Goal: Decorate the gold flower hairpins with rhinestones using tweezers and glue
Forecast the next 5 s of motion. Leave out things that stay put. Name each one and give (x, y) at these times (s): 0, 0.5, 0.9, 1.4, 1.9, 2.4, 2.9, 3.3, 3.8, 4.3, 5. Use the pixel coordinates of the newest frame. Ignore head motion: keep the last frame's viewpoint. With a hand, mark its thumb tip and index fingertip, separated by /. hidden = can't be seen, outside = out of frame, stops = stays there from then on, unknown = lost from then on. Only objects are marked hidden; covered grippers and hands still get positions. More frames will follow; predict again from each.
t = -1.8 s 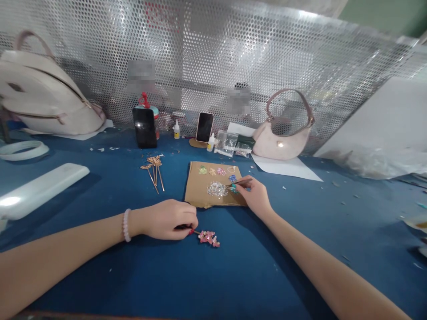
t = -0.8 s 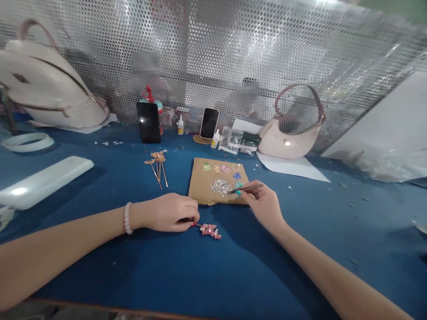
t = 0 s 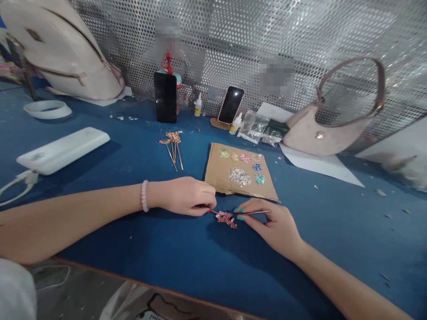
pink flower hairpin: (224, 218) (224, 219) (224, 218) (225, 218) (225, 218) (224, 218) (225, 218) (224, 219) (224, 219) (230, 194) (237, 208)
metal tweezers: (251, 212) (250, 214) (250, 213) (250, 214) (250, 214) (250, 215) (249, 214) (249, 215) (269, 206) (261, 201) (272, 231)
left hand: (208, 208)/(207, 211) (208, 208)/(208, 211) (208, 208)/(208, 211) (209, 209)/(207, 212) (209, 208)/(208, 211) (209, 208)/(208, 211) (209, 208)/(208, 211) (209, 208)/(208, 211) (210, 208)/(208, 210) (215, 195)/(215, 192) (221, 208)/(215, 216)
right hand: (242, 212)/(243, 215) (241, 215)/(241, 217) (242, 213)/(240, 217) (241, 215)/(240, 218) (242, 214)/(241, 217) (241, 215)/(239, 218) (238, 214)/(239, 216) (238, 215)/(239, 216) (250, 206)/(247, 204) (265, 215)/(252, 207) (269, 230)/(257, 226)

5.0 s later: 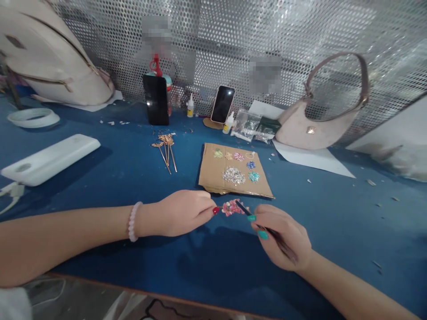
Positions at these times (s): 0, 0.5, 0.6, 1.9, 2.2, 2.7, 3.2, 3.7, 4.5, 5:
pink flower hairpin: (231, 208) (230, 209) (230, 210) (230, 209) (230, 204) (226, 188) (226, 189) (223, 179) (222, 177) (225, 185)
metal tweezers: (264, 229) (262, 235) (262, 235) (263, 230) (264, 231) (244, 223) (238, 227) (262, 205) (259, 180) (256, 182)
left hand: (215, 209)/(210, 217) (214, 212)/(204, 219) (214, 212)/(204, 219) (213, 211)/(203, 220) (213, 207)/(205, 218) (213, 195)/(209, 211) (217, 195)/(212, 211) (214, 189)/(211, 203) (215, 187)/(215, 206) (217, 192)/(216, 213)
right hand: (261, 228)/(249, 225) (253, 226)/(245, 231) (253, 226)/(246, 232) (256, 224)/(250, 230) (259, 225)/(253, 231) (243, 222)/(238, 227) (234, 231)/(229, 232) (246, 204)/(249, 208) (257, 183)/(255, 191) (254, 184)/(254, 193)

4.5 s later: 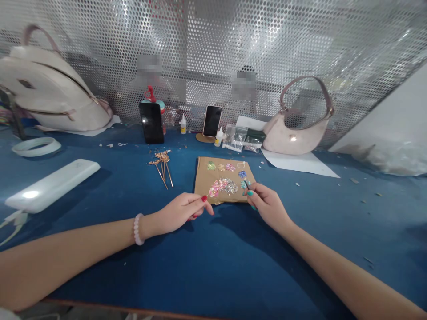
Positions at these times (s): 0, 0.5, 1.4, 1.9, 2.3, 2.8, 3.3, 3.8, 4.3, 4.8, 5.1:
pink flower hairpin: (215, 188) (217, 195) (229, 230) stops
metal tweezers: (250, 188) (247, 190) (246, 189) (246, 190) (247, 191) (249, 193) (250, 200) (263, 201) (262, 195) (250, 179) (252, 178)
left hand: (209, 198)/(210, 216) (210, 202)/(212, 223) (214, 233)/(225, 231) (212, 227)/(217, 228) (213, 217)/(203, 229) (209, 214)/(217, 214) (209, 213)/(214, 209) (210, 216)/(216, 208) (209, 219)/(214, 210) (204, 221)/(218, 221) (200, 229)/(212, 230)
right hand: (247, 191)/(247, 199) (245, 192)/(246, 200) (244, 191)/(237, 192) (244, 192)/(237, 194) (244, 193)/(236, 189) (248, 196)/(237, 192) (250, 197)/(241, 187) (246, 196)/(244, 195) (247, 189)/(246, 186) (239, 179)/(236, 177) (242, 179)/(239, 179)

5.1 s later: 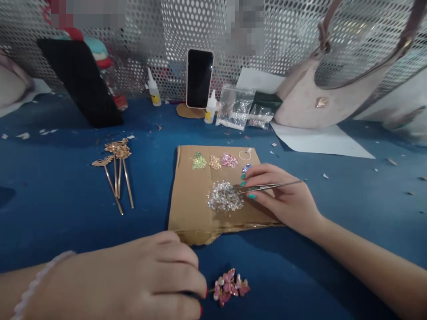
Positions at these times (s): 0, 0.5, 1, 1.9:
pink flower hairpin: (228, 287) (229, 287) (232, 275) (233, 275)
metal tweezers: (270, 187) (272, 187) (268, 190) (259, 193)
left hand: (174, 319)/(198, 313) outside/(194, 301) (189, 315)/(201, 295) (194, 319)/(203, 298)
right hand: (249, 188)/(245, 189) (252, 196)/(254, 193) (247, 197)/(247, 196) (236, 199)/(236, 200)

